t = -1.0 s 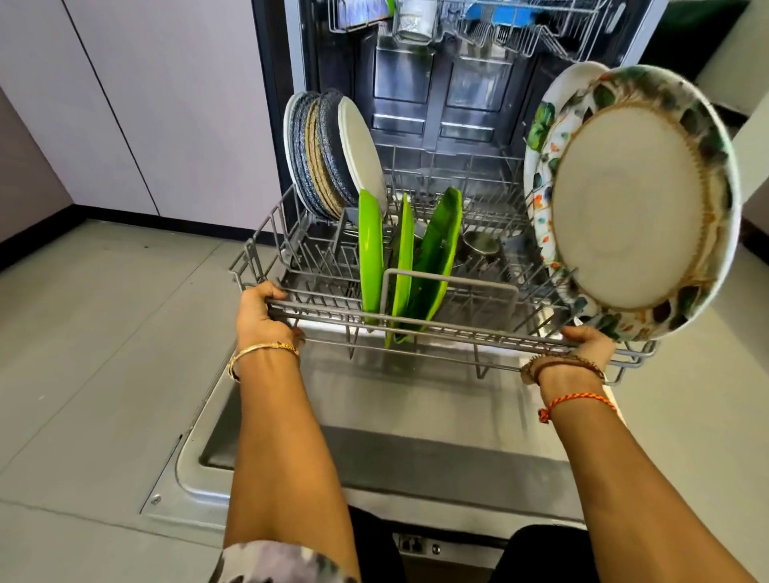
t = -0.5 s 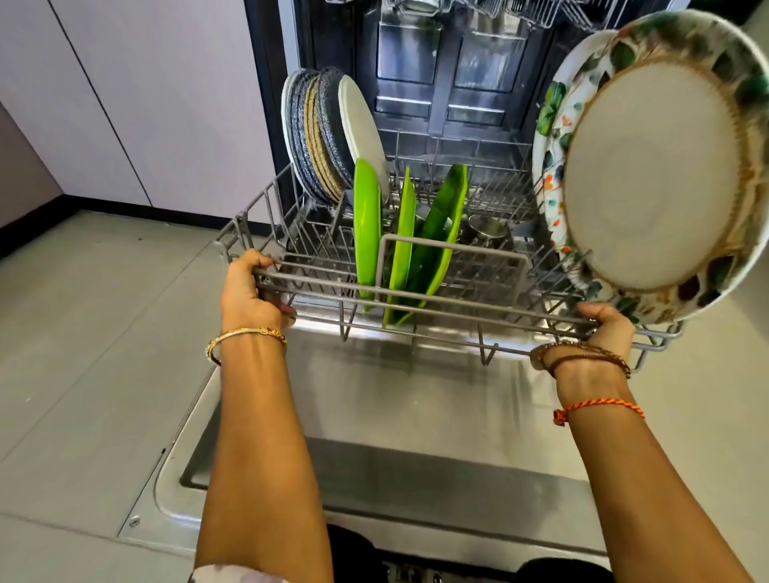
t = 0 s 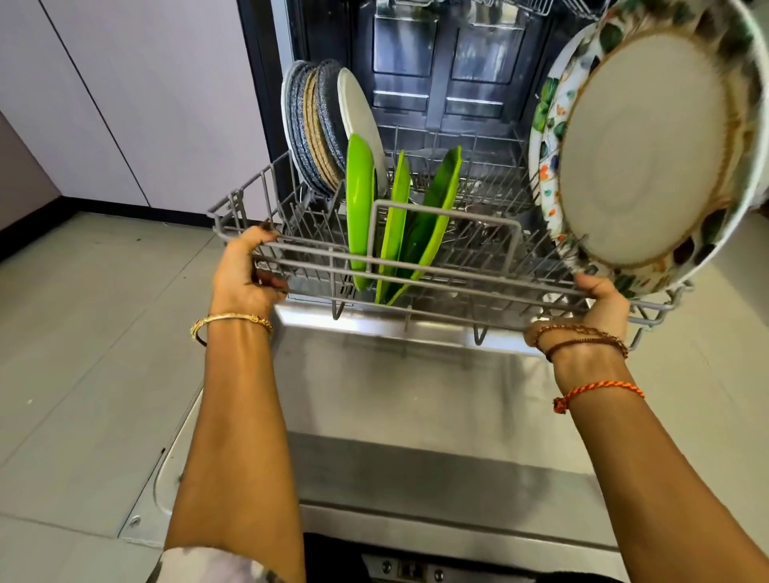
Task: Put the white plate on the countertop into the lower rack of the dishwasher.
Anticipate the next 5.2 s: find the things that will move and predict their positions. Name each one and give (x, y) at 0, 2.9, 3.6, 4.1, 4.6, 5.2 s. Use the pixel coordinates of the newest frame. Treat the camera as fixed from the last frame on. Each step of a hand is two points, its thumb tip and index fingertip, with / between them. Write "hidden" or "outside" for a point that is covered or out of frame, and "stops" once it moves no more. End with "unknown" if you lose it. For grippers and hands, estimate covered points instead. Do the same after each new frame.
grey wire dish rack with plates: (442, 234) (432, 238) (438, 262) (442, 269) (437, 282) (436, 288)
left hand: (280, 235)/(275, 239) (279, 246)/(262, 248) (273, 288)/(245, 299) (357, 334)/(324, 297) (336, 365)/(316, 299) (347, 371)/(313, 317)
right hand: (556, 270)/(571, 282) (572, 287)/(589, 324) (599, 324)/(589, 359) (493, 394)/(541, 349) (523, 402)/(551, 385) (533, 404)/(557, 386)

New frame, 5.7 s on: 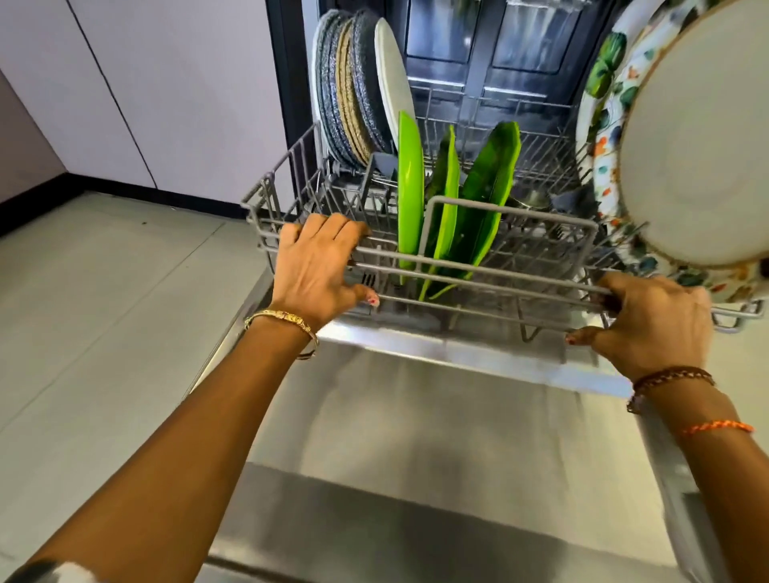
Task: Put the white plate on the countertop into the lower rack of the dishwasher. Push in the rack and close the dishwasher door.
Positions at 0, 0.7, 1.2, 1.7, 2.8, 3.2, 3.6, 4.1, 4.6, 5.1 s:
grey wire dish rack with plates: (481, 222) (565, 122) (550, 116) (585, 101) (519, 106) (520, 109) (534, 90) (606, 285) stops
left hand: (379, 281)/(365, 221) (398, 224)/(381, 170) (404, 197)/(384, 129) (430, 187)/(410, 138) (424, 153)/(420, 109) (442, 153)/(423, 111) (429, 156)/(425, 94) (461, 223)/(428, 221) (462, 345)/(433, 311) outside
right hand: (569, 337)/(605, 315) (546, 256)/(572, 228) (538, 222)/(570, 200) (536, 216)/(560, 165) (527, 173)/(548, 120) (526, 172)/(551, 105) (528, 183)/(545, 112) (524, 264)/(547, 220) (514, 386)/(510, 367) outside

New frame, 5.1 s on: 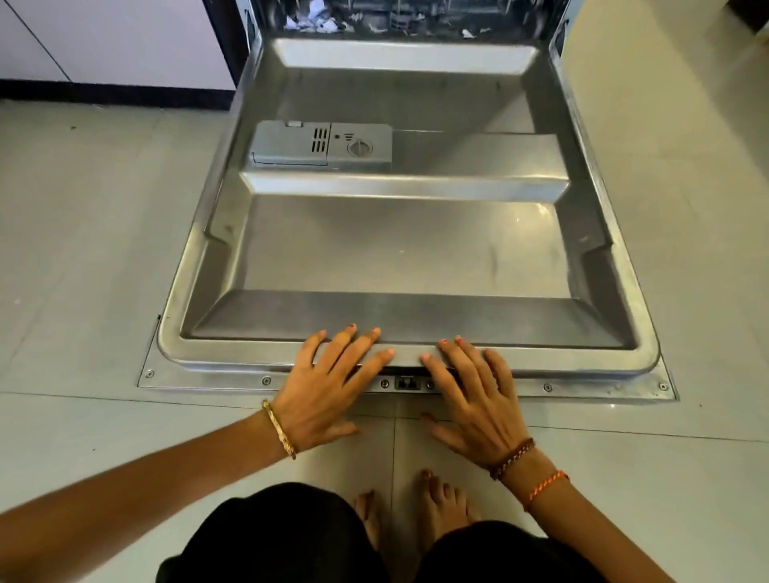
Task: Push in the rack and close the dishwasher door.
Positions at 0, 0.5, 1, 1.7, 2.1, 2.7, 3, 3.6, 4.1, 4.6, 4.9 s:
steel dishwasher door: (406, 222) (401, 226) (415, 186) outside outside outside outside outside outside outside outside
left hand: (356, 437)/(384, 338) (368, 361)/(399, 336) (325, 332)/(394, 229) unknown
right hand: (428, 406)/(428, 343) (447, 354)/(424, 332) (488, 331)/(455, 236) unknown

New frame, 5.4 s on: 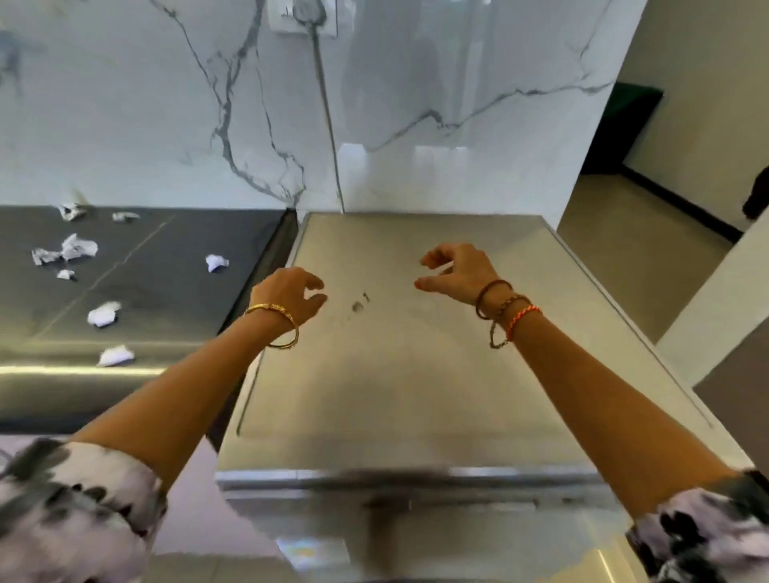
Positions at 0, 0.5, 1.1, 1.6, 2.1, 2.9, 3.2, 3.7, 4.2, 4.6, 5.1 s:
left hand: (326, 292)/(322, 281) (264, 146)/(254, 119) (257, 79)/(261, 72) (268, 108)/(264, 98) (284, 244)/(305, 211) (266, 504)/(268, 432) (254, 565)/(265, 441) (291, 501)/(270, 427) (291, 502)/(270, 430) (292, 497)/(271, 427) (286, 516)/(271, 433)
right hand: (414, 280)/(422, 262) (305, 139)/(312, 97) (279, 49)/outside (292, 76)/(283, 66) (351, 179)/(337, 164) (322, 485)/(340, 459) (360, 497)/(372, 418) (397, 517)/(375, 433) (399, 528)/(379, 447) (417, 534)/(383, 447) (381, 499)/(366, 431)

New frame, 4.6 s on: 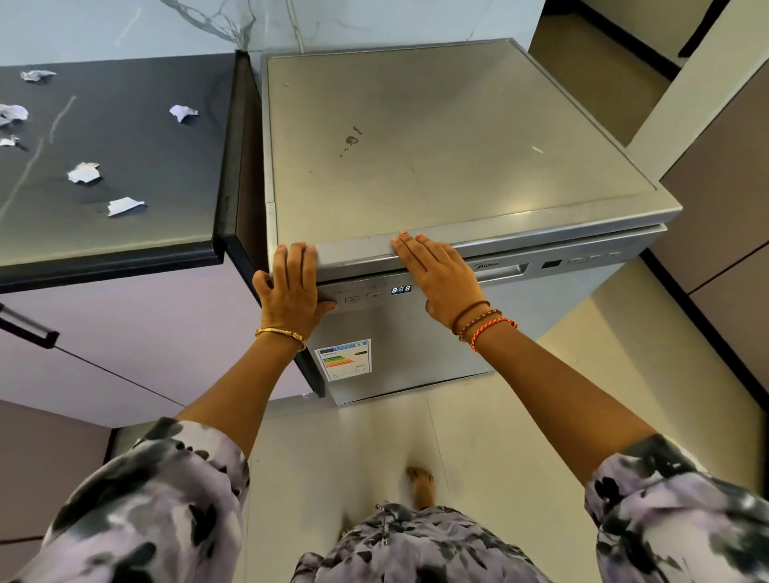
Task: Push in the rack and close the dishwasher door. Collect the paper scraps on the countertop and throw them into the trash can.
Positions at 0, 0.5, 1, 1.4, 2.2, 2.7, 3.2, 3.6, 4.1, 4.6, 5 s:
twisted white paper clump: (11, 114) (11, 114) (11, 114) (11, 114) (11, 114) (11, 114) (11, 114) (11, 114) (11, 114) outside hidden
left hand: (334, 311)/(306, 251) (333, 324)/(307, 257) (329, 308)/(309, 263) (326, 293)/(306, 256) (69, 281)/(59, 270) outside outside outside outside outside outside
right hand: (442, 311)/(406, 254) (415, 285)/(394, 237) (420, 270)/(394, 238) (417, 291)/(396, 236) (199, 237)/(188, 200) (43, 220)/(64, 161) outside outside outside outside outside/(10, 126)

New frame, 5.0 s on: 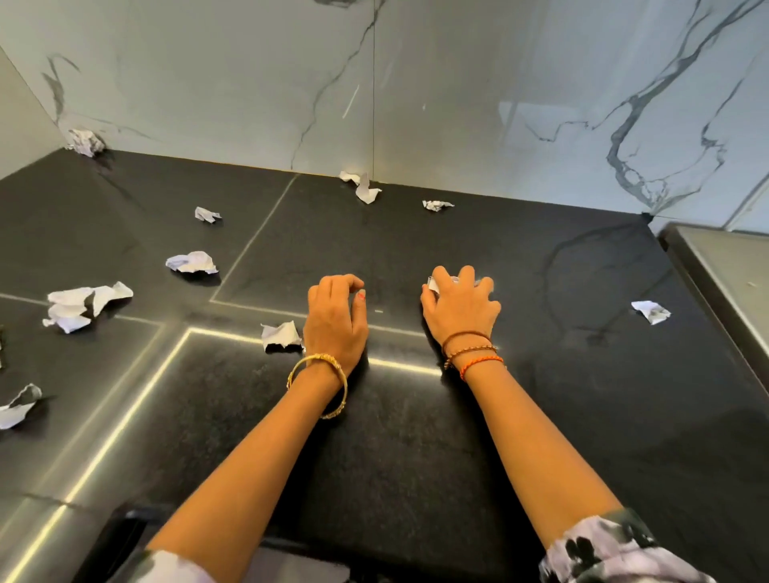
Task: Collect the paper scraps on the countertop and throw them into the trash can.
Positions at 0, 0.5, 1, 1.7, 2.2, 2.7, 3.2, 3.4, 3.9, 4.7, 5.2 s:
crumpled white paper scraps: (437, 285) (586, 289) (621, 299) (388, 276) (323, 319) (211, 327) (246, 290) (282, 254) (280, 215) (285, 237) (279, 231)
small white paper scrap: (651, 311) (651, 311) (670, 357) hidden hidden hidden hidden hidden hidden hidden hidden
squarish white paper scrap: (281, 335) (281, 335) (281, 335) (281, 335) (281, 335) (281, 335) (365, 265) (408, 219) (385, 215) (342, 207) hidden
left hand: (357, 287)/(358, 290) (415, 305)/(414, 301) (461, 303)/(456, 296) (357, 290)/(417, 289) (302, 288)/(337, 280) (197, 292)/(206, 280) (222, 272)/(247, 257) (256, 237)/(275, 224) (267, 203)/(281, 195) (272, 227)/(283, 212) (277, 220)/(294, 208)
right hand: (430, 284)/(440, 276) (577, 277)/(584, 280) (618, 294)/(629, 297) (391, 238)/(374, 252) (308, 276)/(307, 259) (283, 321)/(295, 302) (349, 260)/(355, 259) (394, 216)/(405, 205) (334, 191)/(360, 172) (328, 192)/(332, 197) (257, 204)/(242, 196)

